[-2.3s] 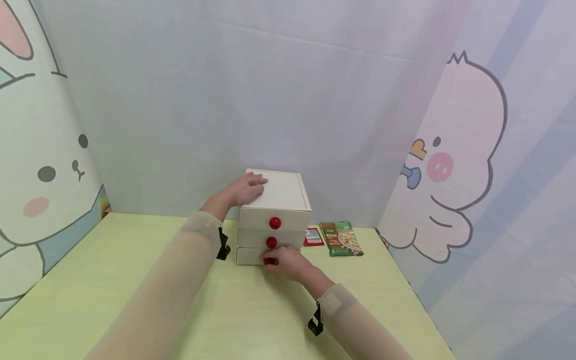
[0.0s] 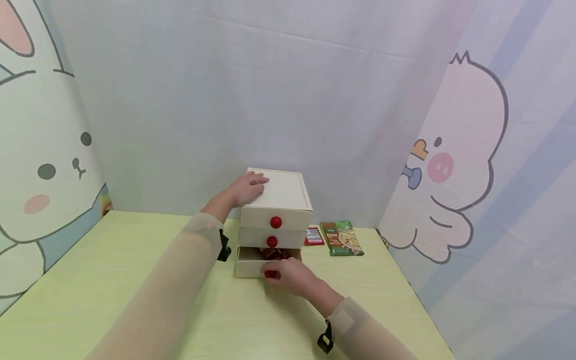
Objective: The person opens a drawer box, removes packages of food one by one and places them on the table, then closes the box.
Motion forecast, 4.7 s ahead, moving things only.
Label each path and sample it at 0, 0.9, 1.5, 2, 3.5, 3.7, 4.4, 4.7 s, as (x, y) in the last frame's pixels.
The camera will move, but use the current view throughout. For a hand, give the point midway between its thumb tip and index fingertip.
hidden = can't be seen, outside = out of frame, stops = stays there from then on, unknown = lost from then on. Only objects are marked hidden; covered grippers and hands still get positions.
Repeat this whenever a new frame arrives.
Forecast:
white drawer with red knob: (259, 266) (260, 272) (261, 280) (260, 287) (259, 294) stops
right hand: (264, 284) (266, 292) (264, 305) (264, 318) (263, 329) (263, 331) (263, 334) (265, 329)

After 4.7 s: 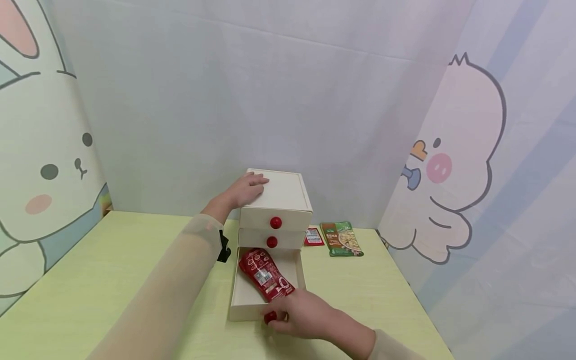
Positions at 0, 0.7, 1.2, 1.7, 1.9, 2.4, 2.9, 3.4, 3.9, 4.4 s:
red spouted sauce pouch: (267, 276) (267, 276) (267, 276) (267, 276) (267, 276) (260, 274) (261, 275) (265, 272) (270, 269) (283, 271)
right hand: (264, 328) (271, 279) (272, 278) (266, 286) (265, 287) (266, 290) (263, 291) (267, 284) (269, 283) (280, 279)

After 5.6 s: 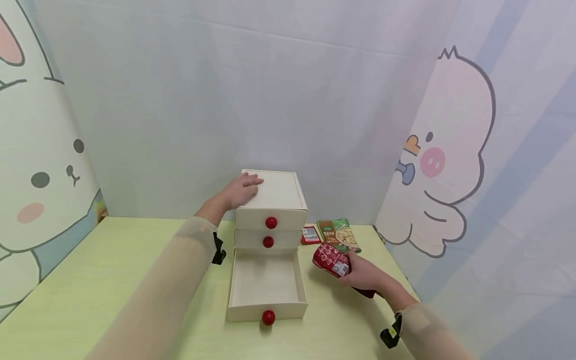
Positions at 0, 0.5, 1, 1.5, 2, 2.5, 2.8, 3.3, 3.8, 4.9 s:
red spouted sauce pouch: (341, 268) (328, 263) stops
right hand: (343, 273) (330, 269) (328, 267) (328, 263) (313, 265) (283, 293) (272, 317) (264, 332) (261, 332) (260, 314)

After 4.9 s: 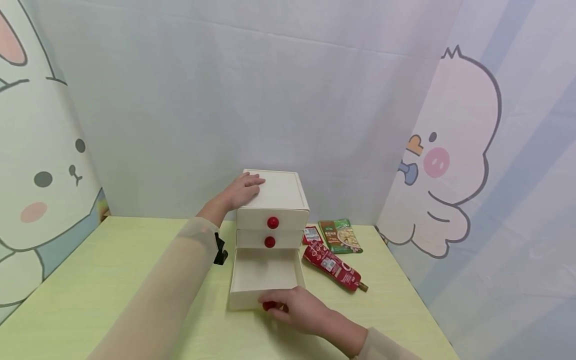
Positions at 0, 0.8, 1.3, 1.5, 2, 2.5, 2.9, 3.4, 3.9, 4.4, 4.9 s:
white drawer with red knob: (266, 283) (265, 278) (266, 275) (266, 275) (265, 275) (262, 272) (262, 272) (261, 270) (259, 268) (258, 267) (257, 263)
right hand: (262, 314) (260, 304) (260, 302) (261, 303) (261, 301) (263, 294) (262, 294) (261, 290) (261, 286) (260, 281) (260, 274)

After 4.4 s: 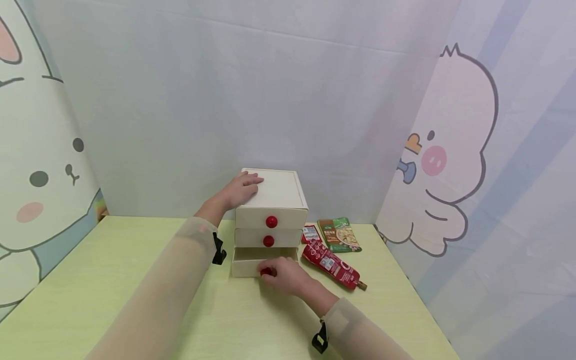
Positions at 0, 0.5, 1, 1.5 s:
right hand: (259, 280) (259, 273) (259, 267) (259, 263)

